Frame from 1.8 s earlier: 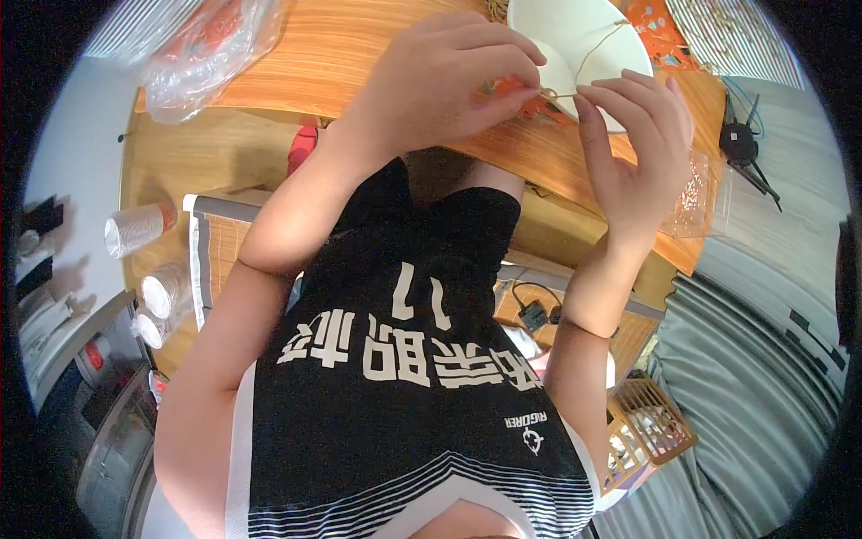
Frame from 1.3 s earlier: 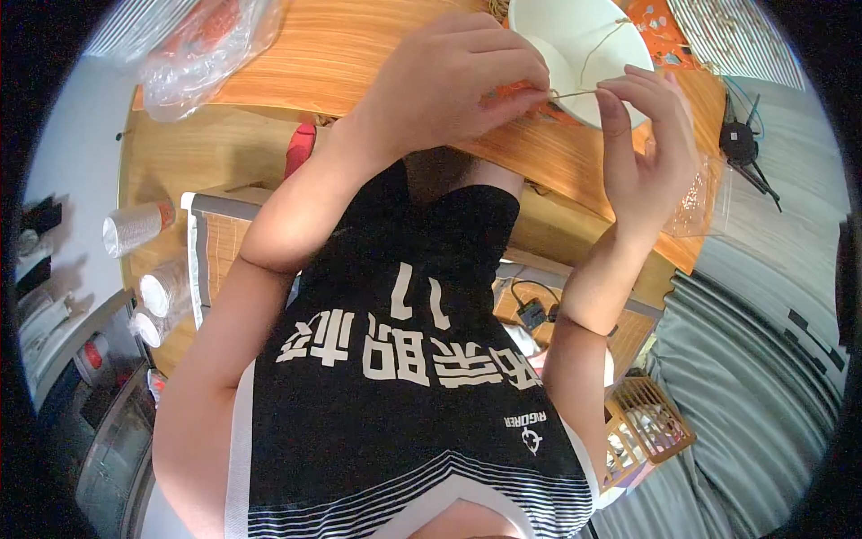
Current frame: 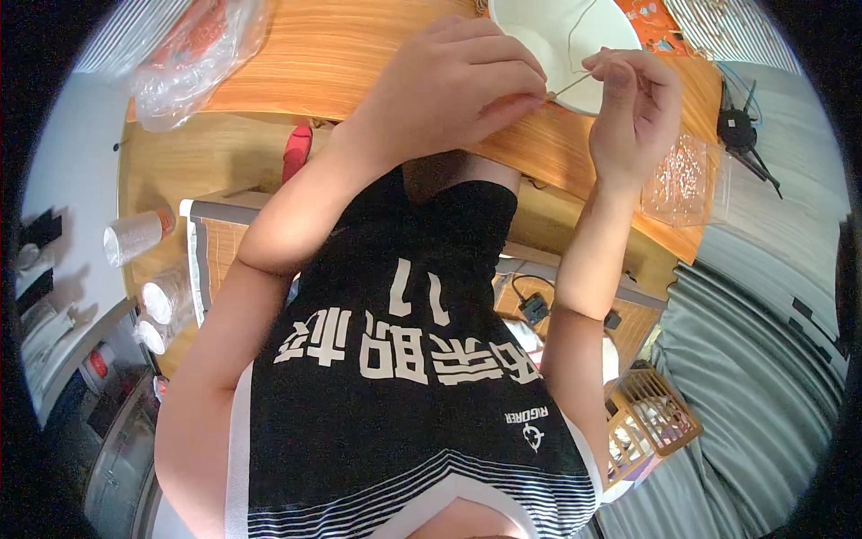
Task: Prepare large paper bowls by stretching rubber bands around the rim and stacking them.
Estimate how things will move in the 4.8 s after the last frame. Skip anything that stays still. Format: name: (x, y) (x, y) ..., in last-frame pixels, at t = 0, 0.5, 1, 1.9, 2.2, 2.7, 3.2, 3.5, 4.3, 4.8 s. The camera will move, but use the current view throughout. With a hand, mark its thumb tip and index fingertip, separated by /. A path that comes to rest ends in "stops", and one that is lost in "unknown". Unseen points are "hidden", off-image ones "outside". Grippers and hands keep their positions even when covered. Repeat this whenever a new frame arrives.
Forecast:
large orange paper bowl: (563, 40) (545, 41) (539, 38) (551, 38) (551, 38) (591, 5) hidden hidden hidden hidden
thin tan string: (571, 57) (556, 66) (538, 69) (544, 53) (570, 46) outside hidden hidden hidden hidden
left hand: (533, 104)/(531, 93) (540, 96)/(539, 87) (516, 111)/(528, 106) (505, 96)/(516, 81) (407, 27)/(419, 7) (569, 188)/(570, 98) unknown
right hand: (619, 68)/(620, 61) (564, 41)/(571, 34) (565, 28)/(570, 32) (532, 102)/(543, 90) (572, 115)/(590, 94) (668, 169)/(676, 136) unknown

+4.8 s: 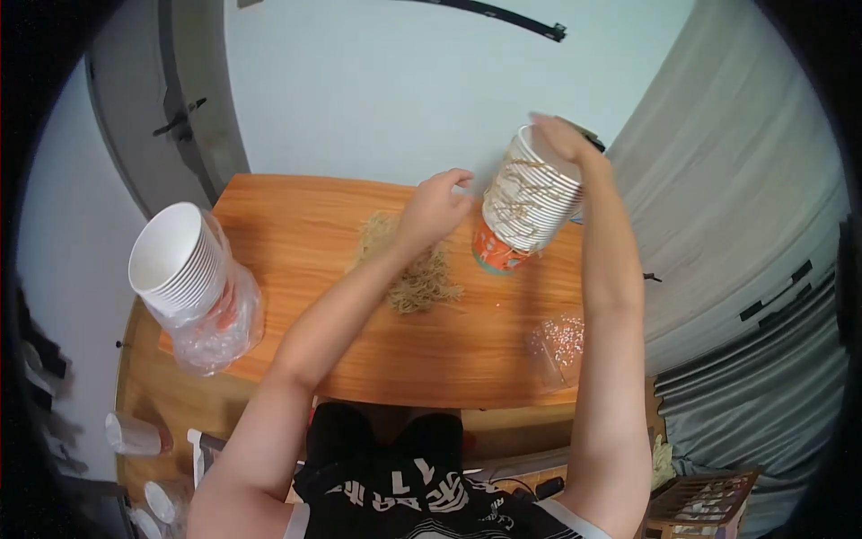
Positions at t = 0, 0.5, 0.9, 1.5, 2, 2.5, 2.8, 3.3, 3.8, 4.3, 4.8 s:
large orange paper bowl: (167, 248) (167, 246) (181, 235) (193, 249) (402, 316) (370, 359) (356, 346) stops
thin tan string: hidden hidden hidden hidden hidden hidden hidden hidden hidden (581, 155) (444, 446)
left hand: (467, 197)/(468, 177) (168, 276)/(164, 262) (181, 267)/(183, 263) (102, 250)/(111, 229) (322, 322)/(338, 321) (349, 408)/(337, 389) (328, 396)/(315, 379) (281, 413)/(268, 384) (237, 301)/(234, 282) (568, 132)/(561, 141) (424, 412)/(429, 406)
right hand: (539, 120)/(536, 113) (401, 291)/(399, 261) (172, 277)/(214, 200) (289, 249)/(319, 204) (388, 392)/(463, 304) (366, 418)/(410, 344) (429, 375)/(440, 341) (449, 295)/(447, 288) (469, 205)/(471, 196) (614, 187)/(611, 165) (520, 391)/(524, 389)

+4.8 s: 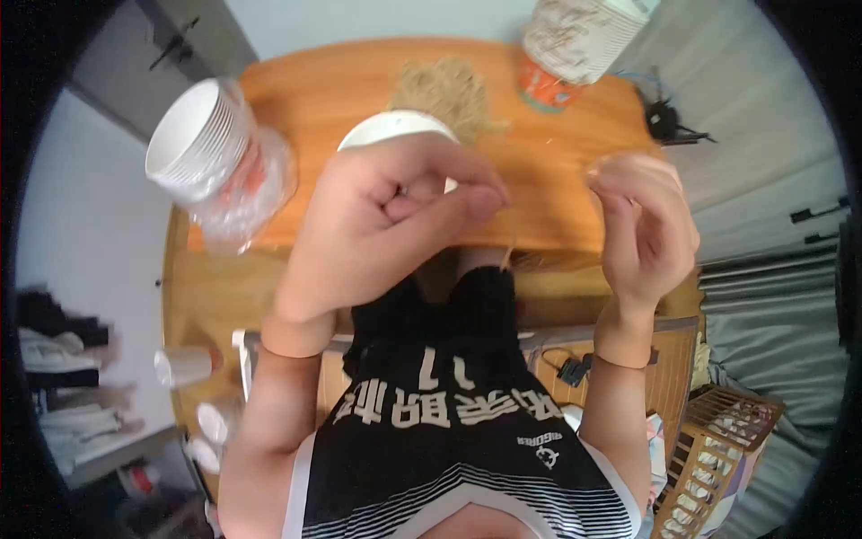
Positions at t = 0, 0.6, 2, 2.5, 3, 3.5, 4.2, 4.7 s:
thin tan string: (509, 251) (371, 301) (405, 323) (413, 316) (400, 296) (431, 300) (395, 301) (391, 297)
left hand: (479, 201)/(485, 194) (384, 337)/(387, 333) (384, 328)/(385, 322) (429, 321)/(428, 297) (413, 296)/(411, 295) (421, 306)/(421, 296) (410, 300)/(406, 291) (411, 298)/(408, 289)
right hand: (594, 186)/(601, 176) (414, 365)/(413, 353) (430, 316)/(425, 306) (434, 316)/(431, 312) (430, 302)/(429, 279) (431, 292)/(439, 290) (424, 300)/(418, 288) (427, 289)/(424, 279)

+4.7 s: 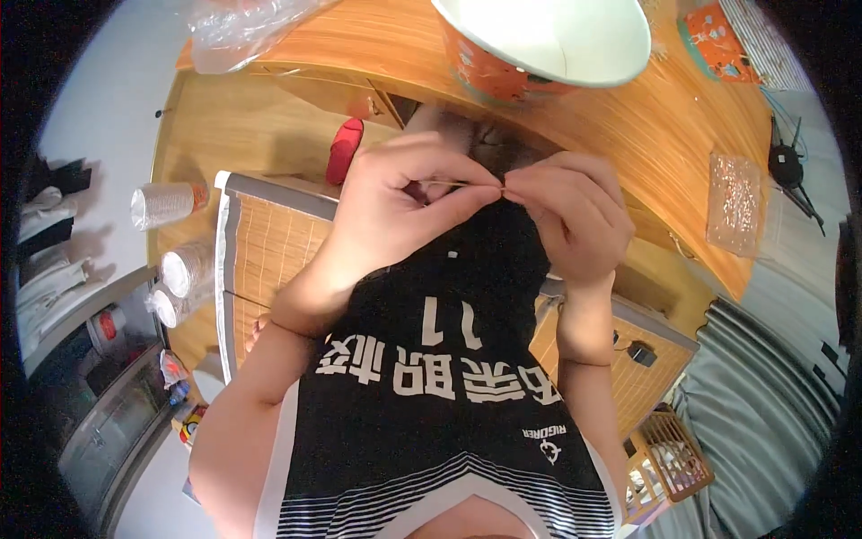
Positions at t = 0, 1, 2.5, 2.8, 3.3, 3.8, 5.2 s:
large orange paper bowl: (539, 40) (539, 40) (524, 15) (534, 18) stops
thin tan string: (451, 183) (511, 96) (502, 73) (495, 78) (502, 70) (464, 71) (482, 87)
left hand: (480, 196)/(484, 183) (497, 113)/(488, 109) (494, 90)/(479, 82) (490, 90)/(476, 74) (490, 74)/(505, 91) (450, 85)/(449, 75) (470, 98)/(469, 79)
right hand: (510, 194)/(518, 180) (599, 90)/(603, 58) (535, 52)/(524, 42) (548, 47)/(556, 33) (505, 129)/(483, 119) (454, 130)/(457, 92) (487, 119)/(501, 107)

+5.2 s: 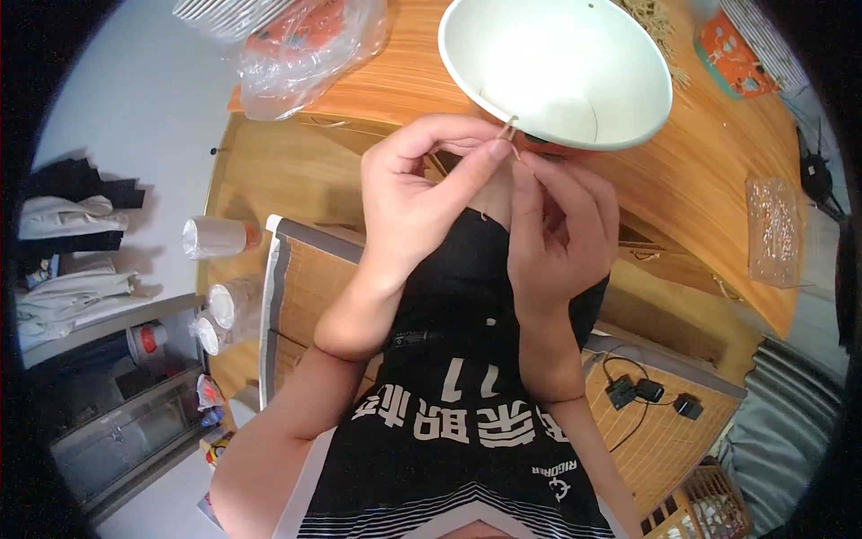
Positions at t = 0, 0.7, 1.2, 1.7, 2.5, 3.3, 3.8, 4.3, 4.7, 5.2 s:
large orange paper bowl: (554, 73) (554, 73) (554, 73) (554, 73) (554, 73) (544, 61) (542, 65) (541, 56) (541, 53) (540, 41)
thin tan string: (508, 135) (517, 133) (516, 134) (522, 113) (528, 107) (457, 146) (557, 145) (585, 75) (589, 70) (577, 62)
left hand: (498, 146)/(495, 127) (509, 154)/(509, 134) (494, 144)/(496, 129) (500, 131)/(498, 112) (512, 126)/(504, 101) (502, 105)/(491, 79) (487, 102)/(485, 74) (500, 102)/(495, 83) (498, 100)/(491, 79) (511, 114)/(510, 94)
right hand: (516, 167)/(527, 153) (530, 143)/(526, 124) (542, 143)/(529, 122) (537, 130)/(534, 116) (538, 118)/(532, 99) (516, 208)/(560, 174) (554, 146)/(560, 152) (635, 54)/(634, 50) (644, 40)/(642, 42) (617, 11)/(600, 7)

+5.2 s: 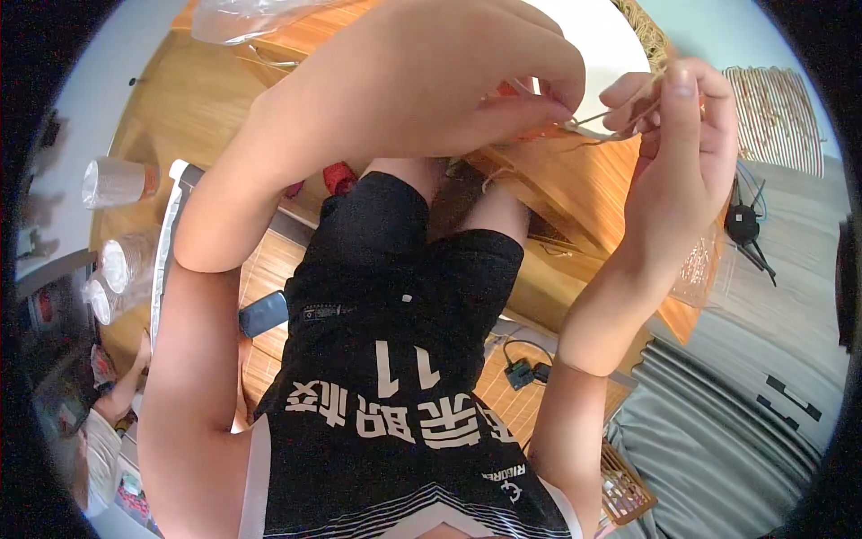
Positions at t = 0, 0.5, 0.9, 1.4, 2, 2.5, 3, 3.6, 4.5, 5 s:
large orange paper bowl: (595, 61) (592, 68) (596, 69) (605, 72) (612, 70) (586, 81) (558, 54) (579, 51) (588, 52) (542, 78)
thin tan string: (630, 100) (611, 103) (626, 104) (638, 92) (635, 81) (605, 82) (554, 99) (560, 112) (520, 121) (602, 69)
left hand: (548, 117)/(552, 97) (555, 115)/(569, 95) (555, 117)/(571, 97) (563, 121)/(578, 101) (568, 140)/(585, 116) (583, 107)/(603, 98) (518, 82)/(542, 76) (535, 102)/(552, 92) (532, 87)/(548, 73) (464, 12)/(480, 25)
right hand: (682, 78)/(666, 64) (673, 62)/(651, 46) (692, 69)/(667, 47) (703, 64)/(676, 42) (694, 39)/(666, 44) (680, 20)/(646, 20) (674, 59)/(662, 50) (568, 128)/(589, 114) (464, 142)/(467, 136) (717, 133)/(696, 137)

